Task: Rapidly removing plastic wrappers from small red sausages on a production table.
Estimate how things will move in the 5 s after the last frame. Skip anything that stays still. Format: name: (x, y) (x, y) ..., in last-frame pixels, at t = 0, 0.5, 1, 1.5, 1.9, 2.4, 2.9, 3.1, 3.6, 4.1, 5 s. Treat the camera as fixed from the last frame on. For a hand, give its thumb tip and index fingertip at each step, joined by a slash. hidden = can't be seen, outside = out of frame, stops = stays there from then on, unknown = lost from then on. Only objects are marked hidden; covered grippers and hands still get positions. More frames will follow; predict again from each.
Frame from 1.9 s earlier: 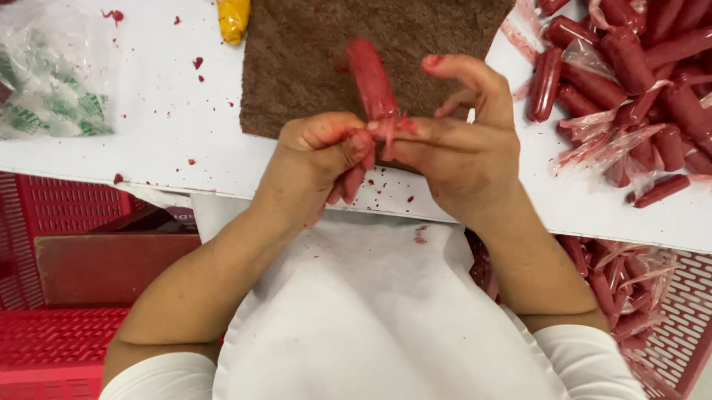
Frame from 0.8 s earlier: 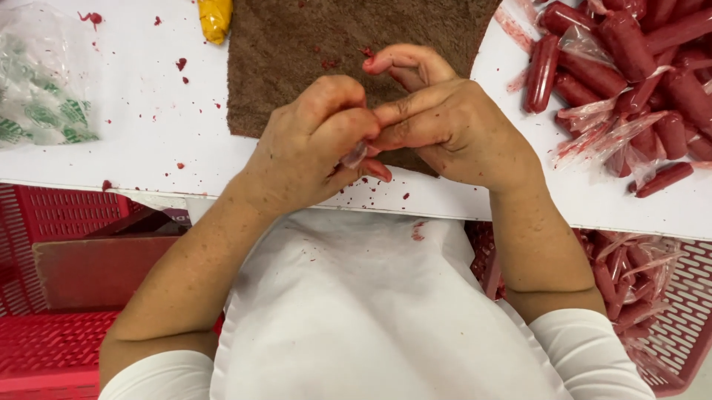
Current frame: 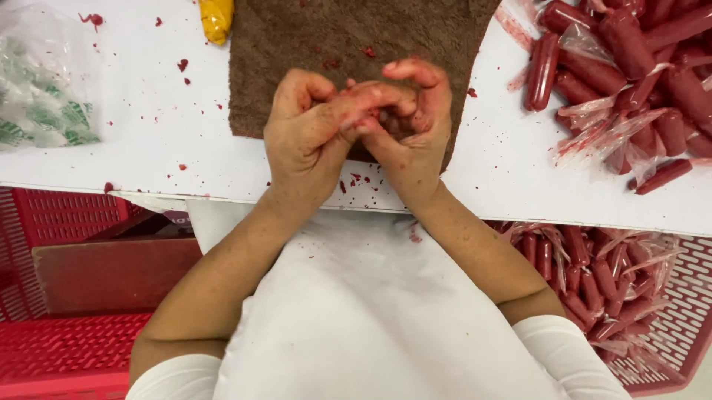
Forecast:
small red sausage in clear casing: (363, 120) (502, 232) hidden hidden hidden hidden hidden hidden hidden hidden hidden
small red sausage in clear casing: hidden outside (412, 26) (350, 167) (367, 141) (406, 135) (374, 142) (364, 144) (342, 148) (353, 231) (362, 160)
left hand: (370, 123)/(361, 94) (426, 23)/(399, 30) unknown
right hand: (355, 123)/(394, 75) (493, 218)/(469, 205) (460, 245)/(445, 199) (480, 35)/(436, 81) (455, 73)/(425, 84) (423, 122)/(416, 108) (417, 154)/(407, 160) (406, 143)/(391, 163) (340, 210)/(328, 206) (400, 205)/(404, 212) (381, 152)/(372, 164)

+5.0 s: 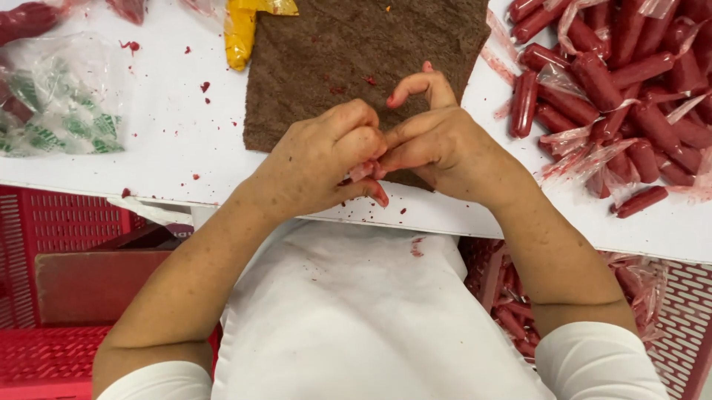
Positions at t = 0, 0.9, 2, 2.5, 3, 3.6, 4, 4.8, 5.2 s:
small red sausage in clear casing: (365, 170) (363, 147) (357, 161) (353, 187) hidden hidden hidden hidden hidden
small red sausage in clear casing: hidden hidden hidden outside (122, 26) (296, 157) (345, 175) (355, 138) (349, 156)
left hand: (388, 191)/(370, 156) (365, 149)/(349, 113) (358, 166)/(358, 165) (354, 165)/(363, 170) outside (340, 14)/(354, 48) (346, 37)/outside (406, 166)/(369, 6) (375, 137)/(363, 172)
right hand: (382, 166)/(373, 176) (371, 134)/(382, 125) (351, 162)/(350, 143) (367, 195)/(364, 188) (508, 269)/(511, 235) (344, 119)/(343, 134) (414, 93)/(418, 111) (405, 114)/(395, 125) (367, 140)/(340, 142)

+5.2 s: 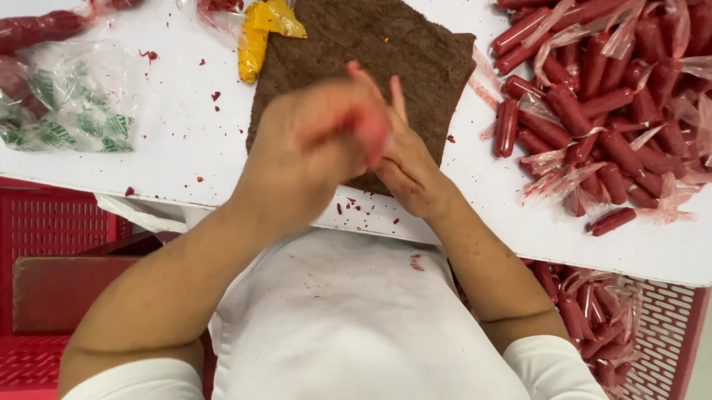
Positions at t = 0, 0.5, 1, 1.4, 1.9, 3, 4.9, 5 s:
small red sausage in clear casing: (354, 161) (347, 175) (339, 206) (358, 139) (383, 164) (382, 142) hidden hidden
left hand: (383, 138)/(369, 170) (334, 246)/(338, 259) (375, 200)/(383, 214) (370, 169)/(364, 194) (376, 170)/(369, 168) (378, 153)/(368, 124) outside outside
right hand: (369, 150)/(343, 152) (351, 231)/(347, 230) (395, 181)/(395, 184) (398, 169)/(395, 173) (391, 168)/(377, 175) (372, 150)/(404, 134) unknown

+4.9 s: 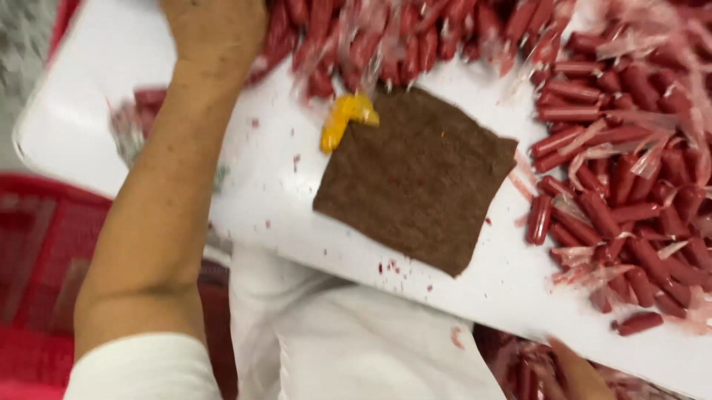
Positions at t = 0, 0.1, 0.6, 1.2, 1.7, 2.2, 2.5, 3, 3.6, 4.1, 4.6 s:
small red sausage in clear casing: hidden hidden hidden (423, 223) (416, 248) (391, 253) (348, 236) outside (324, 241) (422, 265) (388, 224)
left hand: (332, 65)/(323, 53) (317, 66)/(305, 57) (401, 121)/(404, 127) (435, 238)/(427, 204) (430, 261)/(400, 258) (393, 268)/(404, 244) (361, 279)/(379, 224) (214, 240)/(220, 200) (359, 217)/(358, 193) (456, 219)/(461, 234) (346, 255)/(367, 264)

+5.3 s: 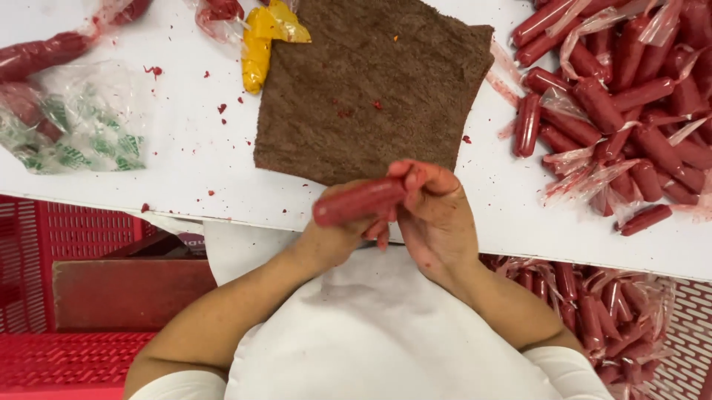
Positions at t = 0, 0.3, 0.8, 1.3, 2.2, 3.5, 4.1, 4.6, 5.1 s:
small red sausage in clear casing: (359, 201) (366, 112) (380, 146) (382, 149) (424, 178) hidden hidden hidden hidden
small red sausage in clear casing: hidden hidden hidden hidden hidden (373, 159) (409, 186) (420, 168) (415, 95)
left hand: (382, 202)/(390, 212) (383, 172)/(385, 179) (388, 212)/(384, 168) (390, 170)/(381, 155) (355, 68)/(353, 73) (392, 172)/(387, 144) (421, 203)/(420, 172) (428, 161)/(426, 152) (431, 82)/(441, 64)
right hand: (408, 183)/(410, 190) (390, 159)/(388, 161) (389, 177)/(377, 186) (387, 146)/(379, 129) (427, 141)/(411, 148) (526, 125)/(624, 31) (524, 139)/(486, 136) (456, 163)/(426, 99) (417, 104)/(396, 51)

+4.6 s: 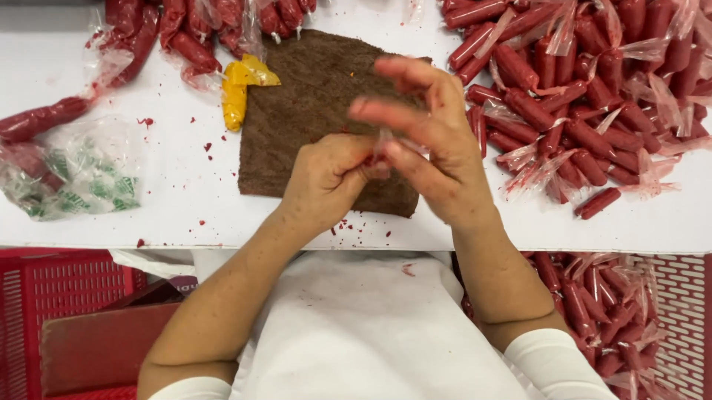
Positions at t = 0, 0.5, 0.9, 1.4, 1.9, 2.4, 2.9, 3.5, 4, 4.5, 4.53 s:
small red sausage in clear casing: (376, 164) (363, 108) (349, 125) (342, 161) (354, 180) (341, 200) (329, 221) (351, 162) (354, 196) (354, 160) (352, 163)
left hand: (385, 162)/(383, 155) (369, 93)/(376, 80) (356, 68)/(365, 83) (367, 35)/(362, 67) (251, 218)/(234, 140) (335, 292)/(340, 295) (348, 202)/(349, 201) (359, 181)/(354, 199) (375, 208)/(355, 182) (355, 198)/(350, 170) (350, 188)/(334, 155)
right hand: (397, 150)/(368, 107) (369, 117)/(345, 79) (353, 92)/(332, 93) (354, 150)/(347, 168) (338, 176)/(335, 179) (362, 279)/(353, 288) (356, 187)/(351, 184) (374, 183)/(371, 185) (367, 179)/(354, 195) (356, 154)/(360, 137) (352, 155)/(362, 131)

